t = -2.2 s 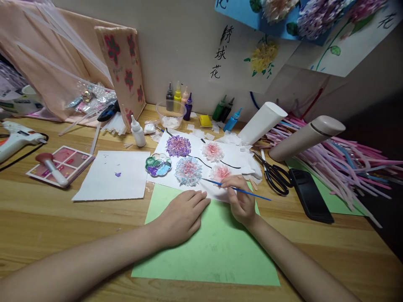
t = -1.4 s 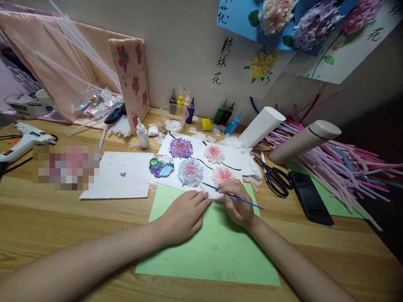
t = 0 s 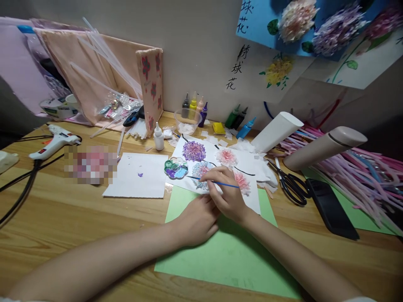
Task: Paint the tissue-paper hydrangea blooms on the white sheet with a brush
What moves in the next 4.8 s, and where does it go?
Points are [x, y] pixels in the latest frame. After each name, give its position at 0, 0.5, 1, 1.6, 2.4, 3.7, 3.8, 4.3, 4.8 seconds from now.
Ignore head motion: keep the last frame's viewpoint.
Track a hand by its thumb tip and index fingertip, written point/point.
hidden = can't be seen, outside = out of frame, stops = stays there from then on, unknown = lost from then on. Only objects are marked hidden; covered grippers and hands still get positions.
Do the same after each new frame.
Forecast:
blue paintbrush: [215, 182] [208, 179] [256, 195] [259, 198] [254, 199] [235, 179] [252, 185] [257, 193] [257, 196]
left hand: [218, 221]/[224, 211] [217, 220]/[223, 213] [217, 217]/[229, 206] [217, 217]/[229, 206] [217, 216]/[229, 205] [218, 219]/[226, 209] [217, 219]/[228, 208] stops
right hand: [209, 182]/[201, 183] [204, 179]/[195, 178] [251, 195]/[242, 194] [251, 196]/[243, 195] [248, 197]/[240, 196] [234, 180]/[222, 176] [249, 185]/[237, 184] [251, 192]/[242, 193] [250, 194]/[241, 195]

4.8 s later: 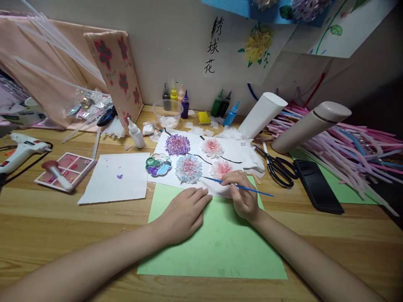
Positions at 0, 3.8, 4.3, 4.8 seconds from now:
blue paintbrush: [238, 186] [184, 168] [181, 168] [231, 170]
right hand: [231, 185]/[222, 187] [177, 169]/[172, 174] [178, 170]/[173, 175] [228, 168]/[220, 170]

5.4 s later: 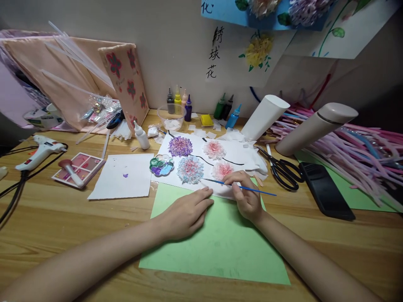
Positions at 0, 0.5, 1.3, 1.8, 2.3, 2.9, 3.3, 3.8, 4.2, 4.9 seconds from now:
blue paintbrush: [239, 187] [237, 188] [239, 187] [237, 185] [239, 186] [213, 182] [165, 163] [188, 166] [238, 188] [239, 189]
left hand: [205, 213]/[215, 202] [207, 213]/[215, 202] [208, 213]/[216, 203] [208, 213]/[216, 203] [205, 213]/[215, 203] [205, 218]/[213, 205] [204, 217]/[209, 207] [203, 215]/[212, 205] [200, 210]/[213, 199] [200, 210]/[215, 198]
right hand: [233, 184]/[226, 185] [230, 185]/[223, 187] [232, 184]/[224, 186] [233, 182]/[225, 184] [235, 183]/[227, 187] [205, 178]/[194, 186] [158, 163]/[160, 171] [183, 165]/[178, 169] [234, 185]/[224, 186] [233, 185]/[223, 187]

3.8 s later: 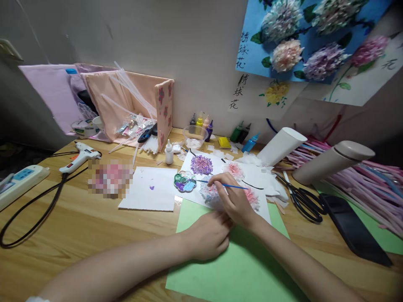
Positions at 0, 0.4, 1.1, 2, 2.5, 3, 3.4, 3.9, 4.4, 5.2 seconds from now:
blue paintbrush: [222, 185] [268, 212] [269, 213] [267, 210] [268, 209] [267, 208] [262, 208] [270, 209] [211, 185] [269, 208]
right hand: [217, 184]/[210, 186] [263, 209]/[253, 208] [262, 209]/[252, 210] [258, 206]/[249, 206] [260, 206]/[251, 204] [259, 205]/[251, 205] [258, 207]/[250, 205] [266, 207]/[257, 205] [204, 183]/[200, 189] [262, 205]/[251, 206]

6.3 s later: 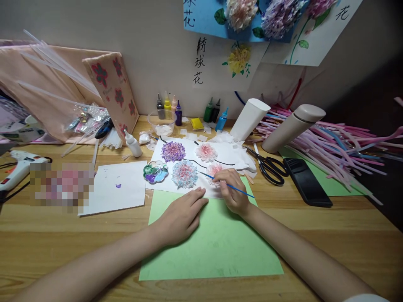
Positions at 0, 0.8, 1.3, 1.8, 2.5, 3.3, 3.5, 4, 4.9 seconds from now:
blue paintbrush: [227, 185] [221, 183] [235, 160] [185, 137] [236, 149] [285, 181] [280, 179] [294, 176] [309, 180]
flower-shaped paint palette: [156, 172] [156, 172] [156, 172] [156, 172] [156, 172] [154, 183] [154, 183] [117, 181] [119, 184]
left hand: [197, 213]/[210, 201] [198, 214]/[209, 203] [199, 225]/[209, 211] [202, 216]/[206, 212] [193, 212]/[200, 203] [162, 166]/[161, 160] [159, 168]/[159, 162] [114, 168]/[112, 173] [169, 157]/[157, 163]
right hand: [221, 182]/[213, 184] [218, 181]/[210, 180] [231, 158]/[218, 164] [179, 137]/[181, 149] [232, 146]/[223, 151] [278, 173]/[262, 178] [276, 175]/[262, 179] [294, 172]/[280, 175] [306, 173]/[293, 176]

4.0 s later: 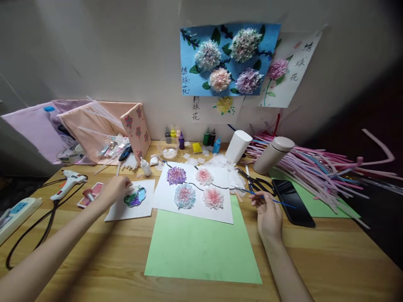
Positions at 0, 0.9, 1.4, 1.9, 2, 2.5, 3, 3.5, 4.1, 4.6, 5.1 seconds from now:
blue paintbrush: [266, 197] [278, 200] [295, 208] [278, 205] [267, 204] [210, 222] [152, 203] [161, 198] [233, 197] [221, 203] [222, 204]
flower-shaped paint palette: [135, 195] [136, 198] [136, 198] [136, 198] [136, 198] [136, 198] [140, 201] [146, 200] [160, 195] stops
white sheet with tissue-paper hydrangeas: [195, 188] [197, 189] [186, 186] [196, 178] stops
left hand: [133, 185]/[131, 189] [173, 179]/[164, 182] [177, 215]/[170, 214] [199, 206]/[198, 204] [202, 209]/[202, 210] [126, 184]/[127, 189] [132, 189]/[132, 199] [138, 190]/[138, 199] [148, 191]/[148, 187] [167, 222]/[179, 217] [167, 226]/[180, 220]
right hand: [265, 194]/[258, 196] [274, 195]/[267, 197] [297, 204]/[286, 203] [277, 201]/[268, 201] [269, 200]/[260, 201] [205, 217]/[200, 218] [148, 203]/[147, 208] [158, 198]/[156, 203] [229, 195]/[225, 195] [217, 201]/[211, 199] [217, 202]/[212, 201]

